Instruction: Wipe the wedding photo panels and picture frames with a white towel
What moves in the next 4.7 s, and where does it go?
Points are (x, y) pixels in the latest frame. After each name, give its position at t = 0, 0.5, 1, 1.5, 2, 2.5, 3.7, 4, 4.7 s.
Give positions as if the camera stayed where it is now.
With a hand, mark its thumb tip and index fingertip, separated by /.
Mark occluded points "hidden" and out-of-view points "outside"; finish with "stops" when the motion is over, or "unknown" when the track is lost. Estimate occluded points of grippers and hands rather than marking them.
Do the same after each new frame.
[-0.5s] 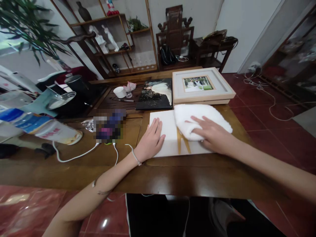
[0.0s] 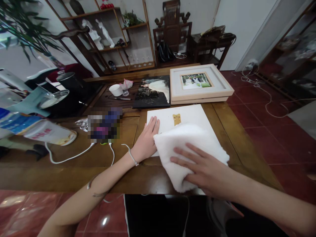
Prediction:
white towel: (188, 154) (197, 118) (191, 141) (205, 132) (198, 118) (213, 147) (211, 151) (211, 151) (205, 140)
right hand: (196, 178)/(185, 180) (200, 135)/(184, 131) (200, 163)/(182, 161) (206, 152)/(191, 149) (201, 134)/(187, 132) (211, 172)/(193, 164) (211, 177)/(194, 173) (213, 175)/(195, 172) (213, 158)/(193, 158)

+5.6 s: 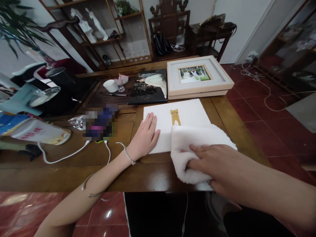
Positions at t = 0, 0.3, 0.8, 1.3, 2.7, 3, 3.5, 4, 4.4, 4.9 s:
white towel: (201, 150) (201, 149) (202, 135) (207, 122) (202, 122) (202, 122) (202, 122) (202, 122) (201, 122) (204, 128)
right hand: (210, 173)/(193, 173) (212, 170)/(194, 172) (210, 150)/(189, 147) (211, 138)/(191, 136) (201, 139)/(186, 135) (200, 140)/(185, 135) (201, 141)/(185, 135) (199, 141)/(186, 136) (201, 139)/(186, 135) (200, 148)/(187, 142)

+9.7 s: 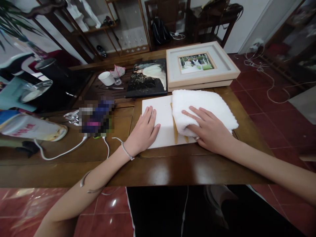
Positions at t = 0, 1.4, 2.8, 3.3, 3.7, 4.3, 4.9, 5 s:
white towel: (203, 112) (201, 111) (207, 114) (202, 114) (202, 121) (198, 118) stops
left hand: (159, 125)/(157, 111) (159, 125)/(156, 111) (166, 130)/(168, 119) (165, 129)/(166, 117) stops
right hand: (196, 134)/(186, 128) (199, 132)/(187, 128) (201, 136)/(188, 130) (199, 133)/(184, 127) (197, 144)/(183, 136) (193, 140)/(179, 133) (193, 144)/(180, 138) (195, 142)/(181, 136)

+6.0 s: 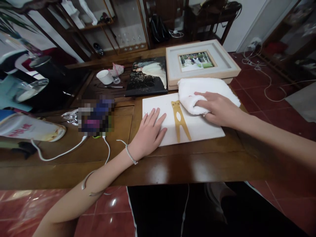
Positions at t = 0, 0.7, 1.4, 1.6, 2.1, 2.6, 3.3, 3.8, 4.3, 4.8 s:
white towel: (206, 96) (197, 114) (196, 133) (197, 115) (197, 135) (199, 111) (203, 117) (202, 121) (195, 124) (193, 129)
right hand: (206, 113)/(191, 110) (199, 133)/(183, 128) (201, 155)/(185, 155) (199, 133)/(183, 129) (196, 161)/(180, 154) (199, 130)/(183, 123) (202, 140)/(188, 135) (201, 144)/(187, 141) (197, 145)/(184, 142) (195, 150)/(183, 149)

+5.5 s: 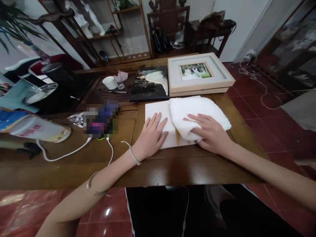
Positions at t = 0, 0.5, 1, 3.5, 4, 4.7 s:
white towel: (198, 117) (199, 119) (182, 127) (256, 153) (250, 159) (219, 136)
white wedding photo panel with gold stand: (178, 121) (178, 121) (178, 121) (226, 65) (191, 111) (154, 96)
left hand: (167, 132)/(167, 119) (166, 132)/(167, 120) (156, 118)/(158, 111) (159, 119)/(153, 100) (155, 113)/(164, 112) (127, 97)/(143, 98)
right hand: (200, 137)/(187, 134) (206, 137)/(191, 135) (187, 148)/(172, 145) (217, 121)/(233, 124) (206, 117)/(217, 122) (217, 149)/(199, 151)

